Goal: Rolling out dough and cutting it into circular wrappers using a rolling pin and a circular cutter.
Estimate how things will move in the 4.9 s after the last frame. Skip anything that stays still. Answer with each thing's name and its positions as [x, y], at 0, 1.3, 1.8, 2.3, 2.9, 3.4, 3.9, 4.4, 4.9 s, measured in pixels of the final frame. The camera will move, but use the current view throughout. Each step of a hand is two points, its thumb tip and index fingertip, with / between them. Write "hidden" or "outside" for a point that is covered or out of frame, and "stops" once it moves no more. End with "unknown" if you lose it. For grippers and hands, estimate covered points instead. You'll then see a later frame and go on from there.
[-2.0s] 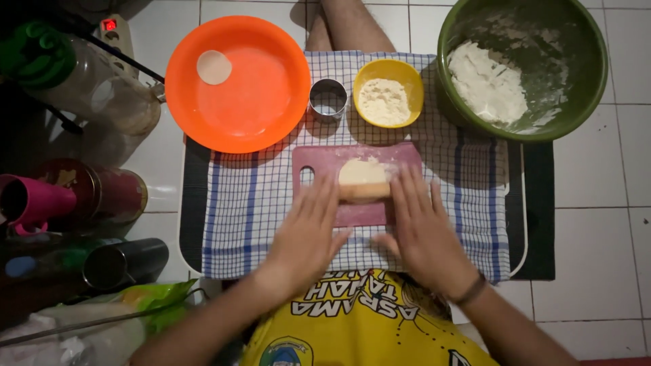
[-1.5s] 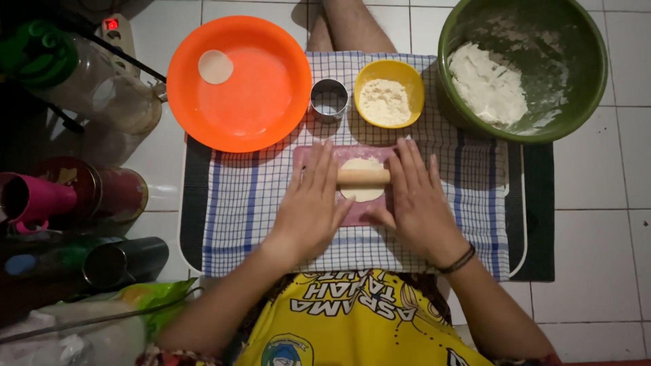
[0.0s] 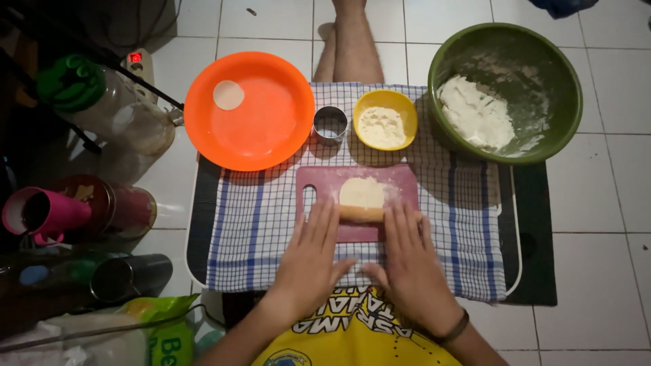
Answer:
wooden rolling pin: [364, 215] [365, 212] [366, 225] [365, 223] [367, 221] [361, 202] [365, 198] [367, 221] [364, 209]
left hand: [361, 256]/[337, 208] [359, 243]/[342, 199] [350, 266]/[332, 226] [352, 267]/[333, 225] [352, 258]/[334, 215] [366, 236]/[343, 196] [364, 221]/[345, 175] [354, 275]/[335, 222] [366, 248]/[339, 196]
right hand: [356, 263]/[386, 209] [358, 255]/[385, 203] [356, 286]/[384, 231] [354, 281]/[384, 224] [355, 283]/[384, 222] [354, 235]/[381, 180] [357, 229]/[384, 176] [357, 278]/[384, 222] [359, 247]/[384, 190]

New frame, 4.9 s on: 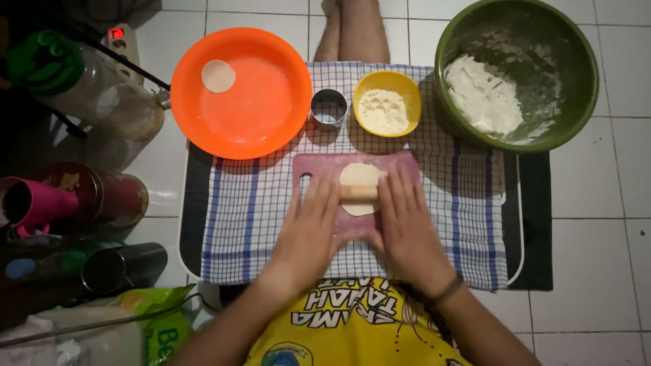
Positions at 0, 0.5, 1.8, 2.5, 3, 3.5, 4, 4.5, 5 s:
wooden rolling pin: [362, 192] [364, 191] [363, 198] [360, 179] [362, 161] [360, 164] [361, 198] [362, 215] [362, 215]
left hand: [364, 233]/[336, 179] [339, 218]/[340, 180] [360, 249]/[337, 191] [353, 194]/[334, 149] [351, 205]/[336, 158] [356, 216]/[338, 168] [347, 213]/[332, 172] [355, 237]/[331, 188] [358, 236]/[334, 190]
right hand: [357, 231]/[383, 173] [356, 232]/[382, 177] [356, 248]/[380, 187] [363, 200]/[375, 155] [359, 203]/[378, 158] [359, 213]/[379, 166] [362, 228]/[388, 177] [363, 250]/[390, 191] [358, 249]/[388, 189]

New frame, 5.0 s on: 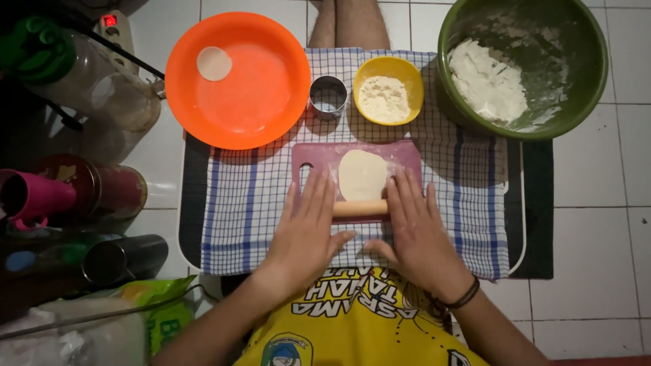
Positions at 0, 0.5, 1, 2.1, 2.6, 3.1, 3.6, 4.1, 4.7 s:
wooden rolling pin: [362, 207] [359, 192] [359, 206] [440, 158] [446, 150] [444, 150] stops
left hand: [358, 229]/[334, 183] [369, 194]/[339, 143] [354, 217]/[332, 169] [357, 168]/[350, 150] [358, 162]/[359, 144] [362, 168]/[362, 163] [378, 189]/[368, 163] [357, 193]/[362, 177] [352, 199]/[359, 185]
right hand: [359, 242]/[388, 182] [360, 211]/[383, 150] [369, 217]/[378, 177] [453, 185]/[456, 165] [456, 178]/[460, 164] [455, 177]/[460, 164] [452, 176]/[455, 167] [455, 175]/[457, 164] [448, 175]/[454, 167]

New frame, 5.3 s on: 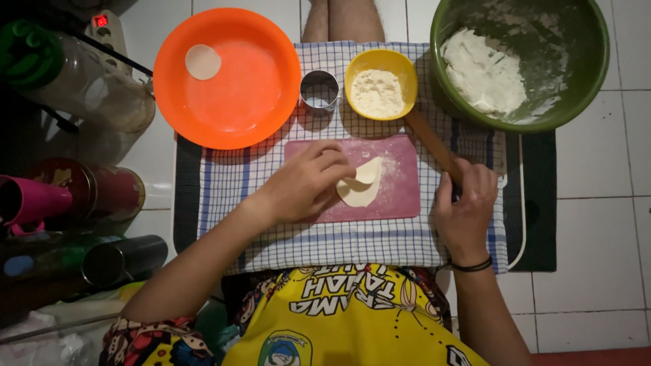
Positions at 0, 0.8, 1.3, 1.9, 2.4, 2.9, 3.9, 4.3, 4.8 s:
wooden rolling pin: [437, 149] [437, 153] [437, 157] [437, 157] [437, 157] [437, 157] [436, 158] [431, 166] [360, 181]
left hand: [341, 189]/[355, 172] [356, 179]/[349, 163] [358, 175]/[349, 161] [364, 165]/[349, 164] [382, 199]/[376, 187] [353, 166]/[353, 160] [348, 201]/[337, 154] [347, 188]/[337, 146] [337, 207]/[331, 171]

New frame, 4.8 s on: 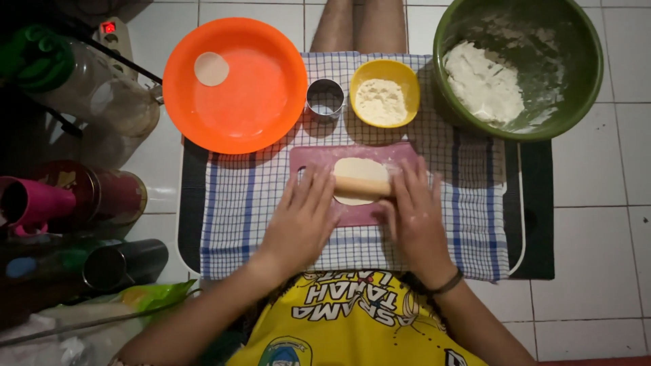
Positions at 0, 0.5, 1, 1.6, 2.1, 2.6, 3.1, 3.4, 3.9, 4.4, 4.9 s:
wooden rolling pin: [366, 187] [364, 176] [362, 172] [361, 189] [360, 196] [362, 196] [359, 205] [360, 192] [361, 217] [356, 200] [333, 207]
left hand: [341, 212]/[335, 176] [347, 205]/[334, 159] [351, 192]/[335, 148] [353, 225]/[340, 178] [347, 225]/[338, 185] [348, 230]/[334, 186] [345, 255]/[330, 205] [344, 220]/[333, 179] [328, 224]/[323, 201] [326, 205]/[322, 190] [297, 215]/[296, 200]
right hand: [375, 202]/[387, 173] [362, 201]/[395, 150] [367, 189]/[397, 141] [362, 223]/[390, 169] [356, 234]/[386, 181] [358, 237]/[389, 181] [355, 255]/[386, 195] [360, 225]/[384, 172] [392, 235]/[399, 211] [383, 208]/[389, 191] [358, 211]/[363, 196]

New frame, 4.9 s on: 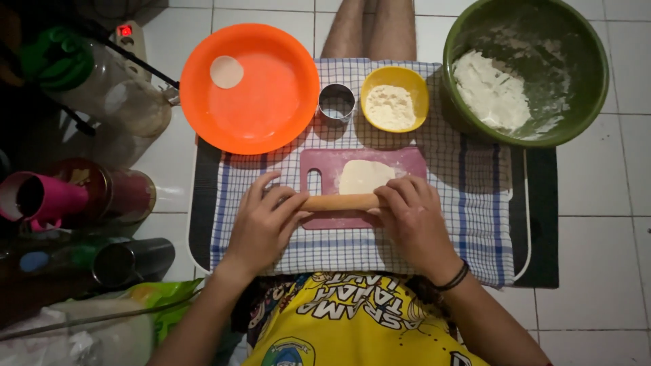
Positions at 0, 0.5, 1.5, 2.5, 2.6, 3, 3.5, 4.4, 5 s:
wooden rolling pin: [346, 202] [365, 200] [366, 205] [369, 203] [368, 210] [364, 223] [363, 181] [365, 167] [364, 168]
left hand: [309, 211]/[308, 196] [337, 200]/[335, 184] [347, 232]/[339, 192] [343, 216]/[342, 189] [340, 217]/[337, 193] [336, 231]/[337, 214] [336, 199]/[332, 181] [335, 210]/[338, 181] [336, 209]/[335, 177]
right hand: [369, 209]/[373, 194] [387, 216]/[394, 198] [385, 223]/[397, 181] [385, 218]/[403, 174] [387, 224]/[397, 187] [389, 231]/[390, 213] [394, 181]/[391, 167] [370, 199]/[371, 164] [368, 196]/[368, 162]

